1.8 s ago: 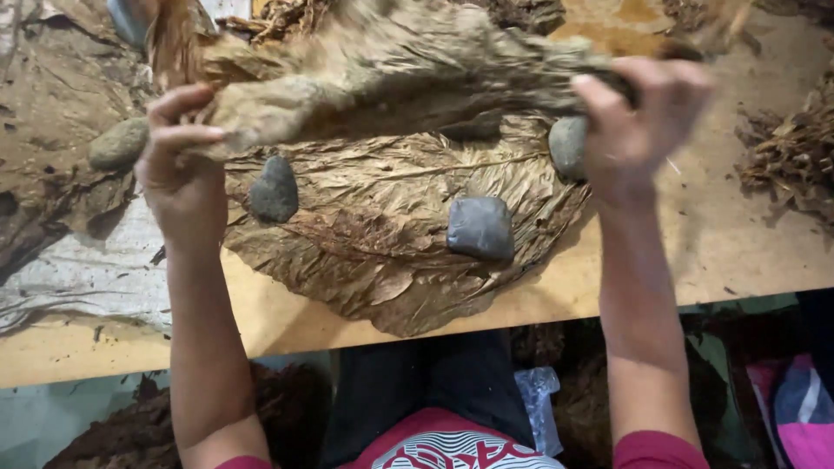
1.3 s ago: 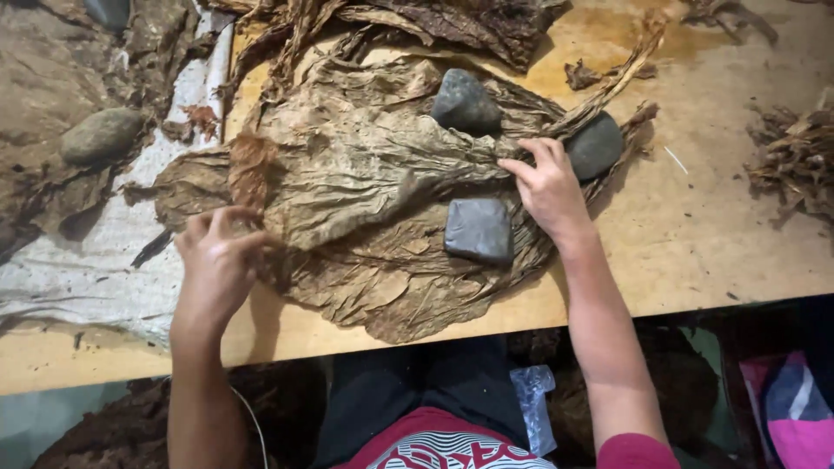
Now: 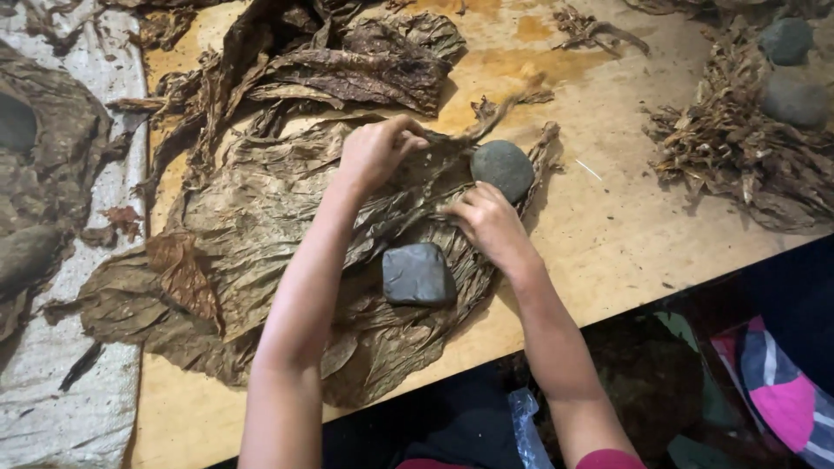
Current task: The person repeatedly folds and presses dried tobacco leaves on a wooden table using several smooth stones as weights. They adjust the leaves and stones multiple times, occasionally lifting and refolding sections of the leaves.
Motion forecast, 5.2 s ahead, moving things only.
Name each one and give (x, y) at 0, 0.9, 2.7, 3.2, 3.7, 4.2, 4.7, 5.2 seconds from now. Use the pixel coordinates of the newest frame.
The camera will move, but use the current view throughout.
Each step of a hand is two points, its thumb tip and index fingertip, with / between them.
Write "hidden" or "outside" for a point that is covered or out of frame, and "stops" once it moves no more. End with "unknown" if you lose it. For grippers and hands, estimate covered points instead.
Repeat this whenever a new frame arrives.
tan tobacco leaf with reddish tip: (313, 215) (331, 232) hidden hidden (243, 234) hidden hidden hidden
large olive-tan tobacco leaf: hidden hidden (294, 227) (221, 283) outside (348, 238) (336, 238) (326, 242)
left hand: (422, 143)/(418, 135) (387, 201)/(387, 176) unknown
right hand: (454, 222)/(447, 216) (482, 177)/(492, 178) (540, 222)/(508, 240) (322, 296)/(323, 260) (307, 278)/(272, 269) (551, 157)/(540, 141) (540, 186)/(565, 143) (580, 178)/(581, 159)

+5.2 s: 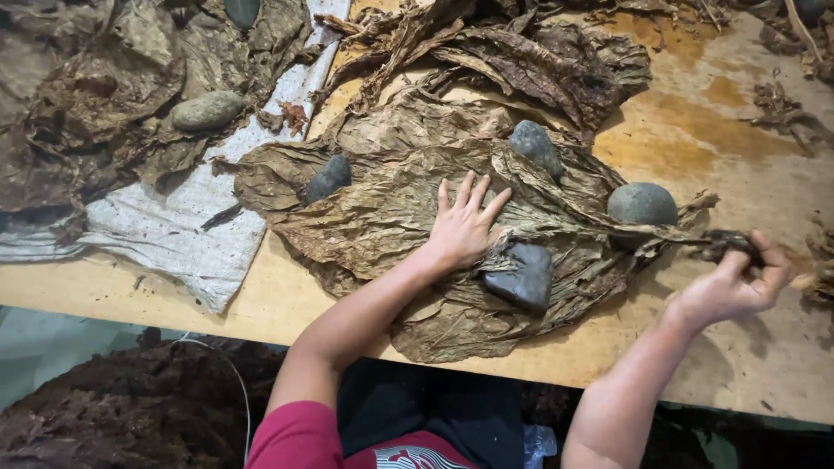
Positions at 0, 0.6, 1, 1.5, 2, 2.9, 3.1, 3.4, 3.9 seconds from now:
square dark gray stone: (520, 275) (520, 275) (530, 281) (532, 289) (588, 285) (545, 230) (556, 225) (561, 226) (550, 224)
large olive-tan tobacco leaf: (450, 208) (459, 209) (455, 212) (446, 217) (446, 235) (442, 231) (438, 215) (445, 206) (432, 210)
left hand: (510, 224)/(510, 188) (499, 219)/(499, 207) (470, 283)/(492, 240) (481, 256)/(481, 249) (496, 295)/(499, 291) (393, 198)/(382, 187) (392, 158)/(386, 162) (385, 148)/(389, 127) (455, 274)/(460, 256)
right hand: (739, 255)/(755, 237) (695, 247)/(713, 240) (504, 308)/(535, 253) (505, 308)/(556, 264) (585, 301)/(623, 277) (558, 231)/(572, 216) (574, 231)/(579, 213) (583, 234)/(581, 210) (591, 225)/(562, 189)

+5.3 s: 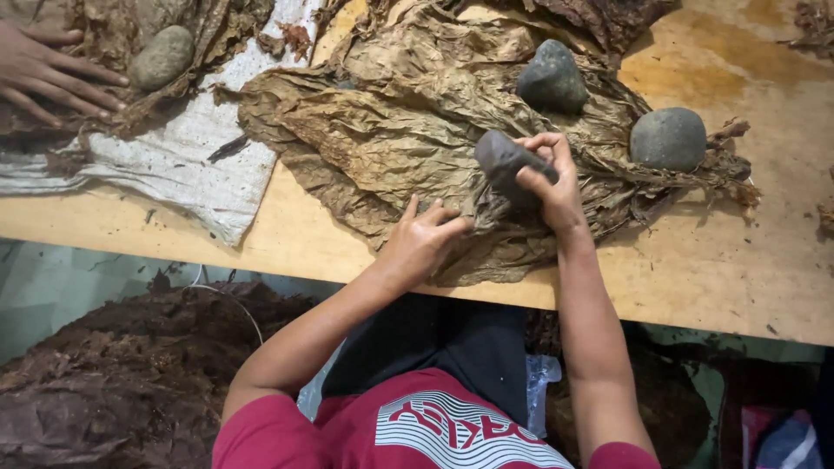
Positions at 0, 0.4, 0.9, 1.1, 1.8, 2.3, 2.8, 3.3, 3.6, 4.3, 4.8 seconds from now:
square dark gray stone: (513, 169) (524, 164) (475, 195) stops
speckled triangular gray stone: (551, 78) (551, 78) (551, 78) (551, 78) (565, 57) (649, 16) (644, 17) (532, 76) (528, 79) (539, 86) (539, 86)
large olive-tan tobacco leaf: (430, 143) (441, 153) (460, 130) (461, 135) (472, 143) (495, 145) (500, 135) (480, 155) (483, 155) (450, 134) (450, 129)
left hand: (465, 235)/(469, 228) (466, 247)/(470, 239) (462, 103)/(458, 102) (481, 77)/(476, 73) (524, 77)/(517, 72) (554, 91)/(532, 91) (566, 45)/(558, 53) (555, 40)/(547, 41) (539, 36)/(523, 35) (404, 59)/(399, 55) (335, 87)/(330, 73)
right hand: (516, 172)/(531, 146) (534, 158)/(545, 138) (473, 241)/(471, 181) (511, 162)/(512, 144) (536, 74)/(586, 32) (618, 29)/outside (614, 35)/outside (511, 99)/(543, 49) (508, 99)/(545, 44) (436, 128)/(427, 81) (411, 156)/(403, 96)

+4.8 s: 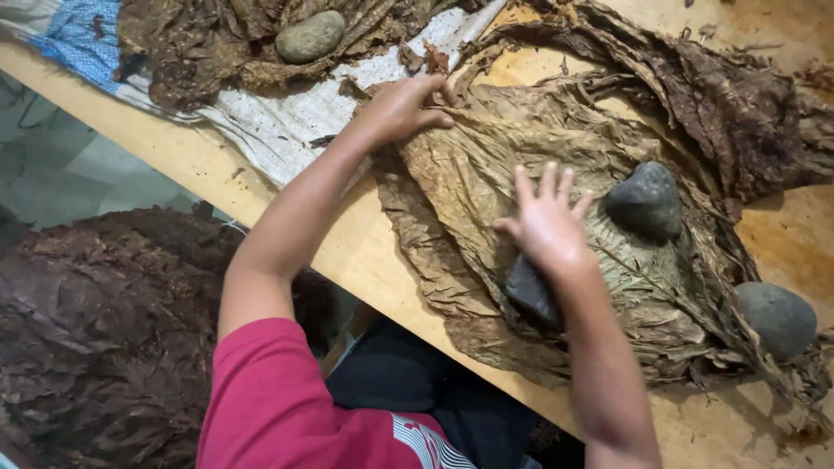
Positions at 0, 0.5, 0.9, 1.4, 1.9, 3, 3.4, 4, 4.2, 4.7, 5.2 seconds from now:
small dark pear-shaped stone: (463, 134) (463, 134) (463, 134) (463, 134) (456, 148) (460, 133) (449, 124) (429, 131) stops
round gray stone: (774, 320) (774, 320) (774, 320) (774, 320) (774, 320) (774, 320) (774, 320) (774, 320) (775, 309) outside outside
large olive-tan tobacco leaf: (541, 202) (542, 210) (544, 210) (555, 220) (560, 213) (553, 213) (566, 213) (566, 213) (566, 213) (566, 213) (577, 211)
left hand: (453, 123)/(454, 108) (445, 103)/(424, 99) (444, 86)/(411, 87) (513, 72)/(504, 62) (461, 153)/(455, 122) (466, 153)/(455, 115) (450, 147)/(446, 107) (686, 330)/(728, 298) (692, 347)/(725, 299) (698, 349)/(723, 300) (774, 371)/(747, 341)
right hand: (498, 219)/(515, 159) (398, 260)/(427, 200) (406, 217)/(457, 157) (478, 189)/(491, 159) (497, 183)/(501, 159) (421, 208)/(425, 177) (413, 232)/(425, 209) (797, 316)/outside (733, 304)/(828, 292) outside outside

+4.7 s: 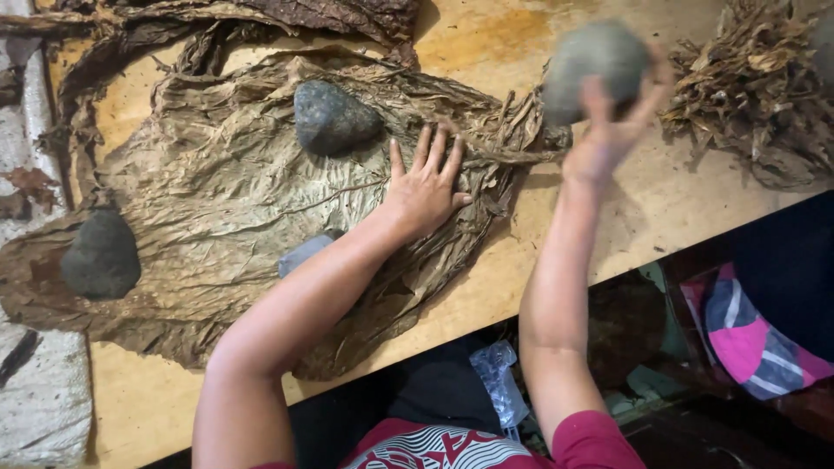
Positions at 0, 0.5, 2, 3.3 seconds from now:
round gray stone: (597, 72) (635, 83) (509, 126) (509, 126)
large olive-tan tobacco leaf: (280, 202) (282, 197) (274, 200) (312, 203)
dark brown tobacco leaf: (339, 16) (339, 16) (339, 16) outside
left hand: (478, 194)/(462, 137) (522, 165)/(493, 157) (413, 171)/(414, 166) outside
right hand: (583, 78)/(643, 54) (677, 101)/(659, 63) (397, 142)/(387, 115) (384, 145)/(389, 113)

